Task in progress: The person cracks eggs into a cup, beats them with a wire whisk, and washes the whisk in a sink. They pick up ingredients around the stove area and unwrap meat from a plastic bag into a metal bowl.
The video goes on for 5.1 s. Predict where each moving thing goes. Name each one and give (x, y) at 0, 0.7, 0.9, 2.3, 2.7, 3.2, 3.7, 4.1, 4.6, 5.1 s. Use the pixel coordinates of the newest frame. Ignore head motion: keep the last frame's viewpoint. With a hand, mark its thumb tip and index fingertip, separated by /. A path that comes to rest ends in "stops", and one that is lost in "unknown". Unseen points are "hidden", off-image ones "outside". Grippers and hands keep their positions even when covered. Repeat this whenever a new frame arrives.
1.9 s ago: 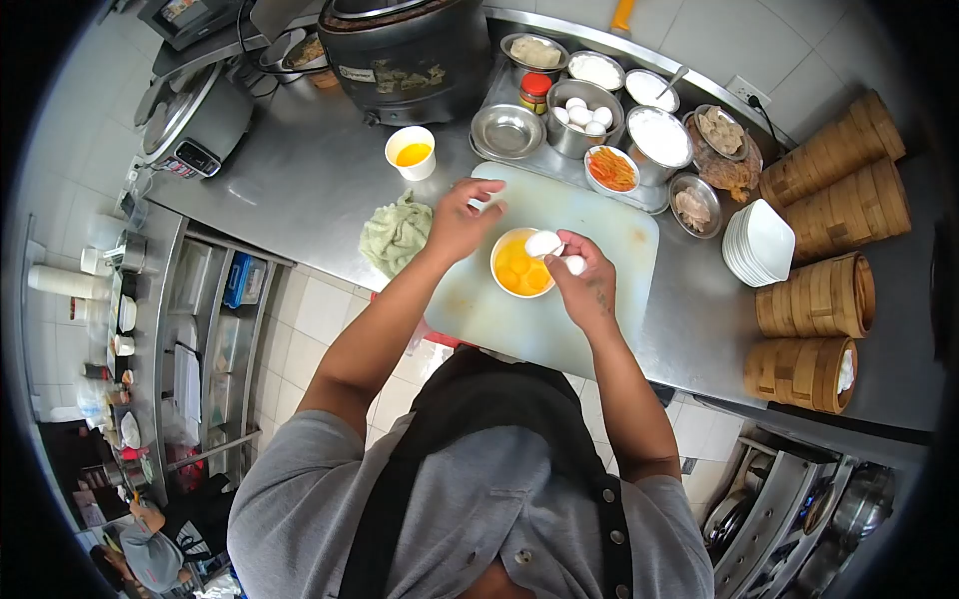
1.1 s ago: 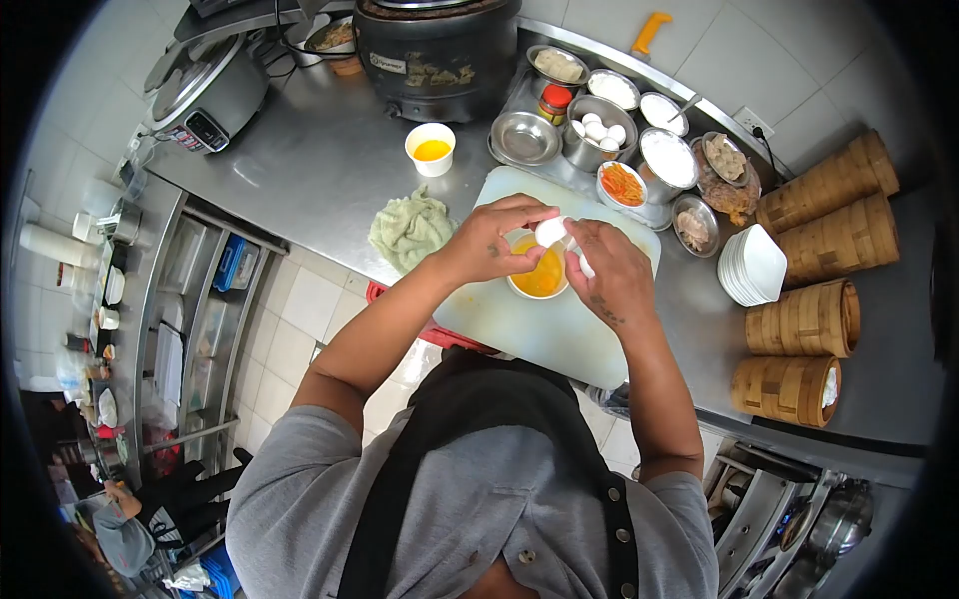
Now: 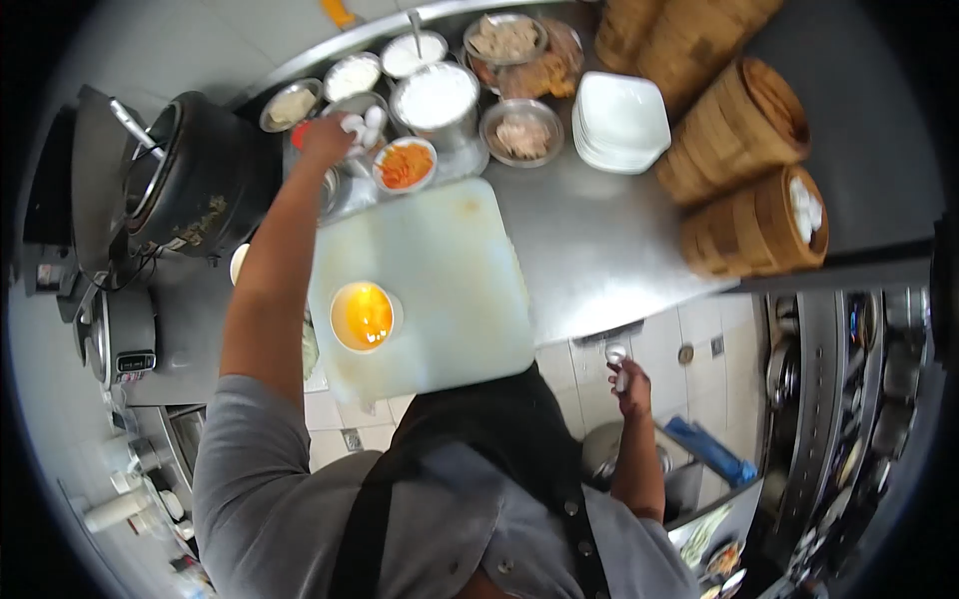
white egg: (620, 382) (604, 287) (392, 280) (366, 306) (364, 305) (349, 323) (365, 331) (563, 359) (544, 329) (522, 296)
white egg: hidden (330, 151) (345, 278) (339, 315) (329, 317) (307, 336) (323, 320) (553, 333) hidden hidden
left hand: (353, 136)/(343, 118) (320, 146)/(327, 145) (327, 272)/(354, 263) (346, 331)/(336, 310) (336, 334)/(323, 308) (306, 350)/(300, 324) (321, 348)/(304, 314) (330, 207)/(328, 192) (386, 120)/(375, 113) (325, 213)/(351, 199)
right hand: (627, 360)/(622, 356) (602, 301)/(602, 264) (392, 300)/(399, 248) (350, 320)/(350, 302) (348, 318)/(345, 294) (343, 324)/(321, 302) (348, 312)/(340, 307) (571, 335)/(547, 317) (639, 338)/(633, 339) (529, 303)/(532, 269)

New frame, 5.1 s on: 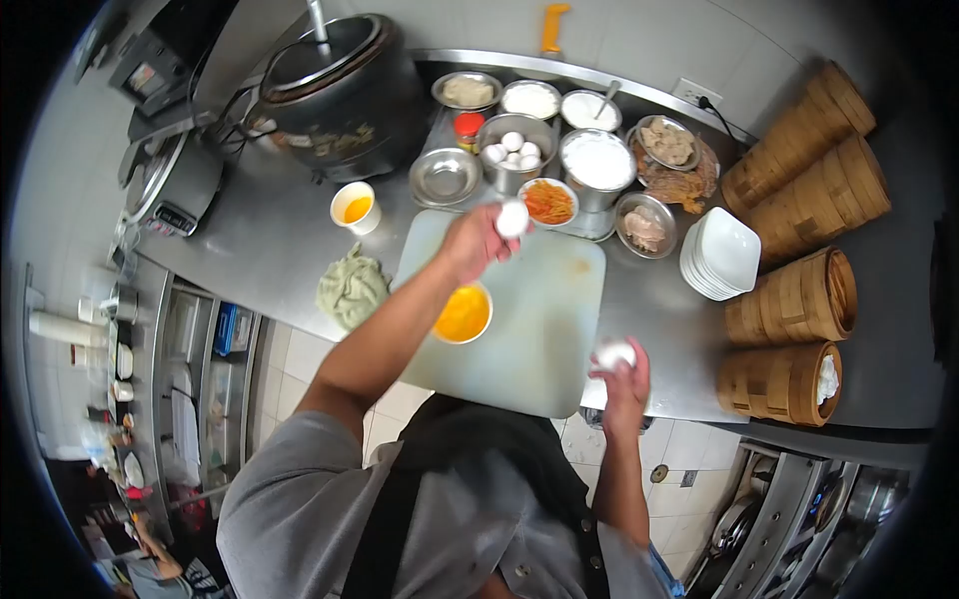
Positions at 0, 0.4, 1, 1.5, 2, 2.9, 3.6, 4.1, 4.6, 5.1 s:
white egg: (614, 356) (480, 309) (457, 307) (474, 304) (469, 304) (473, 313) (480, 315) (468, 325) (632, 446) (642, 443)
white egg: (512, 220) (443, 299) (429, 304) (439, 299) (443, 297) (441, 299) (430, 304) (445, 296) (635, 423) hidden
left hand: (497, 207)/(522, 209) (422, 290)/(456, 280) (414, 297)/(440, 287) (440, 311)/(441, 289) (448, 312)/(443, 290) (442, 318)/(442, 287) (417, 317)/(427, 290) (435, 310)/(437, 277) (513, 174)/(512, 163) (526, 166)/(526, 150)
right hand: (620, 364)/(628, 339) (462, 320)/(483, 280) (450, 317)/(472, 281) (454, 312)/(448, 284) (452, 308)/(448, 284) (458, 315)/(451, 284) (468, 314)/(460, 283) (462, 301)/(450, 292) (646, 432)/(636, 412) (654, 433)/(649, 432)

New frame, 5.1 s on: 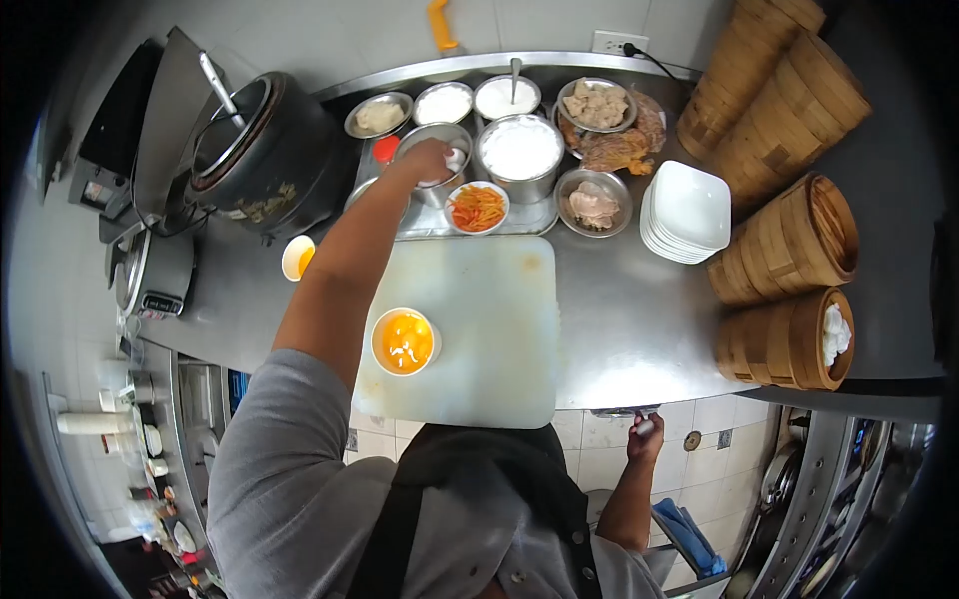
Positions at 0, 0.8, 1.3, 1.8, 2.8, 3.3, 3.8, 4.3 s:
white egg: (644, 428) (441, 344) (368, 351) (393, 359) (397, 339) (394, 344) (400, 341) (382, 351)
white egg: hidden (394, 315) (357, 347) (365, 340) (374, 335) (370, 339) (367, 339) (340, 352)
left hand: (448, 174)/(447, 157) (369, 306)/(402, 290) (338, 342)/(364, 327) (366, 349)/(372, 323) (381, 348)/(373, 327) (377, 352)/(366, 328) (364, 356)/(360, 329) (348, 365)/(345, 336)
right hand: (656, 416)/(651, 415) (438, 359)/(454, 317) (363, 368)/(376, 325) (381, 347)/(385, 334) (381, 346)/(375, 322) (382, 348)/(373, 325) (394, 345)/(376, 320) (375, 348)/(352, 325)

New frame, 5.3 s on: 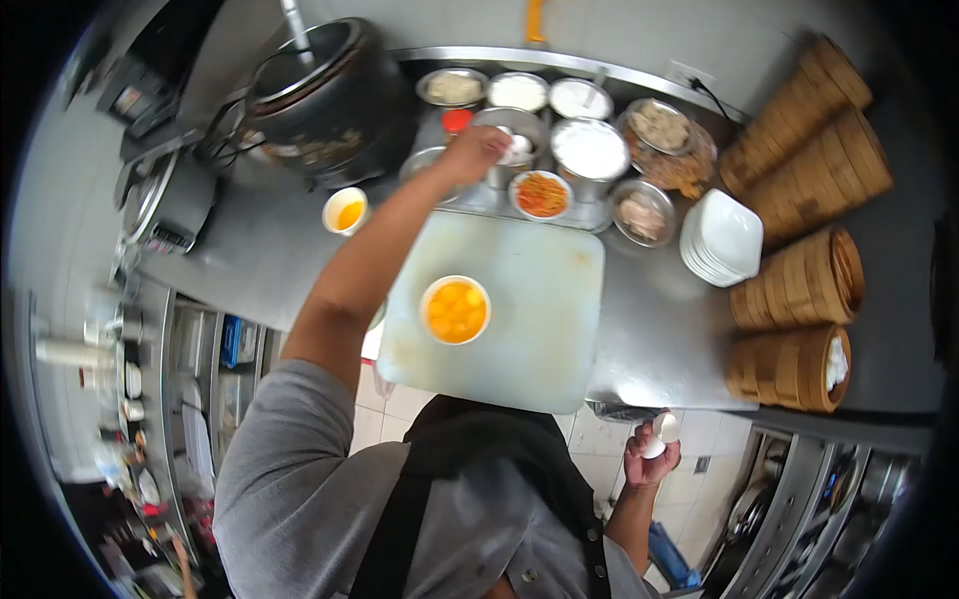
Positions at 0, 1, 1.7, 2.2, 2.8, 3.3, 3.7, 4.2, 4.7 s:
white egg: (653, 446) (648, 397) (446, 309) (452, 308) (474, 295) (470, 303) (463, 319) (448, 339) (601, 458)
white egg: hidden (490, 156) (431, 304) (424, 305) (441, 292) (436, 297) (409, 310) (433, 306) (614, 436)
left hand: (502, 154)/(508, 145) (481, 142)/(499, 145) (414, 289)/(445, 292) (414, 291)/(435, 298) (440, 308)/(437, 288) (437, 316)/(431, 290) (411, 322)/(415, 293) (423, 322)/(425, 289) (414, 286)/(413, 270)
right hand: (677, 432)/(665, 411) (661, 406)/(658, 376) (439, 325)/(460, 281) (450, 317)/(458, 284) (451, 303)/(453, 278) (455, 306)/(450, 277) (457, 311)/(438, 286) (454, 310)/(439, 299) (624, 443)/(618, 433)

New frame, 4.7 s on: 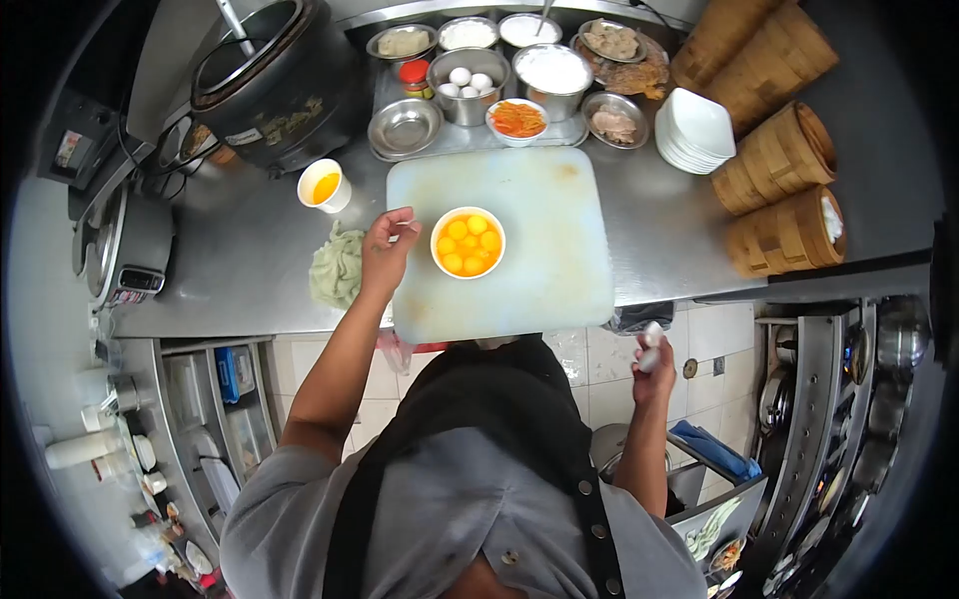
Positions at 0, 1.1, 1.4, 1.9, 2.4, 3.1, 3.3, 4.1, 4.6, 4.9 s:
wide white paper cup: (468, 243) (468, 243) (468, 243) (470, 245) (471, 250) (560, 517) (569, 567) outside stops
white egg: (647, 359) (461, 70) (453, 67) hidden hidden hidden hidden hidden hidden hidden
left hand: (421, 226)/(415, 213) (430, 282)/(428, 282) (430, 262)/(428, 266) (439, 244)/(445, 248) (439, 239)/(446, 243) (542, 505)/(543, 503) (561, 557)/(558, 557) outside outside outside/(531, 595)
right hand: (665, 337)/(654, 331) (462, 93)/(465, 74) (456, 75)/(470, 63) (577, 362)/(588, 361) (541, 543)/(547, 548) (486, 591)/(491, 588) outside outside outside outside

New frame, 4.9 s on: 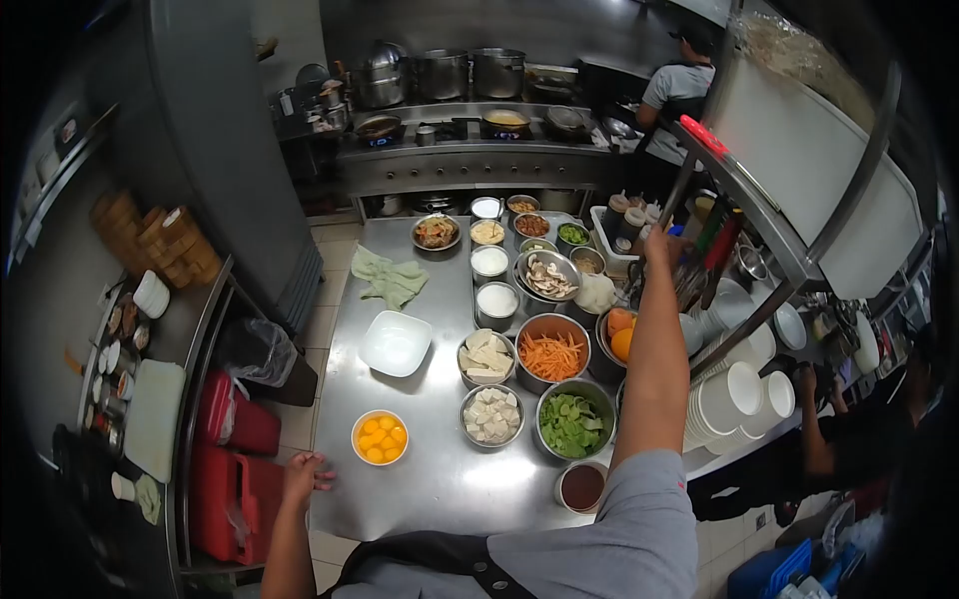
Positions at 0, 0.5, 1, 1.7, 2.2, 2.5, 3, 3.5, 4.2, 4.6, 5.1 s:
wire whisk with black handle: hidden hidden hidden (661, 223) (452, 385) (381, 453) (393, 453) (387, 450) (398, 453) (412, 446) (393, 443)
left hand: (317, 455)/(320, 460) (308, 457)/(310, 460) (304, 464)/(305, 466) (311, 458)/(312, 462) (374, 469)/(344, 410) (381, 471)/(355, 408) (379, 467)/(350, 407) (378, 468)/(350, 406) (377, 470)/(350, 407) (359, 471)/(334, 408) (357, 472)/(334, 410)
right hand: (657, 225)/(691, 246) (664, 221)/(710, 232) (676, 214)/(712, 218) (657, 202)/(656, 212) (428, 383)/(431, 377) (380, 456)/(378, 446) (386, 451)/(390, 447) (388, 445)/(396, 438) (415, 457)/(423, 451) (438, 457)/(449, 452) (424, 453)/(431, 441)

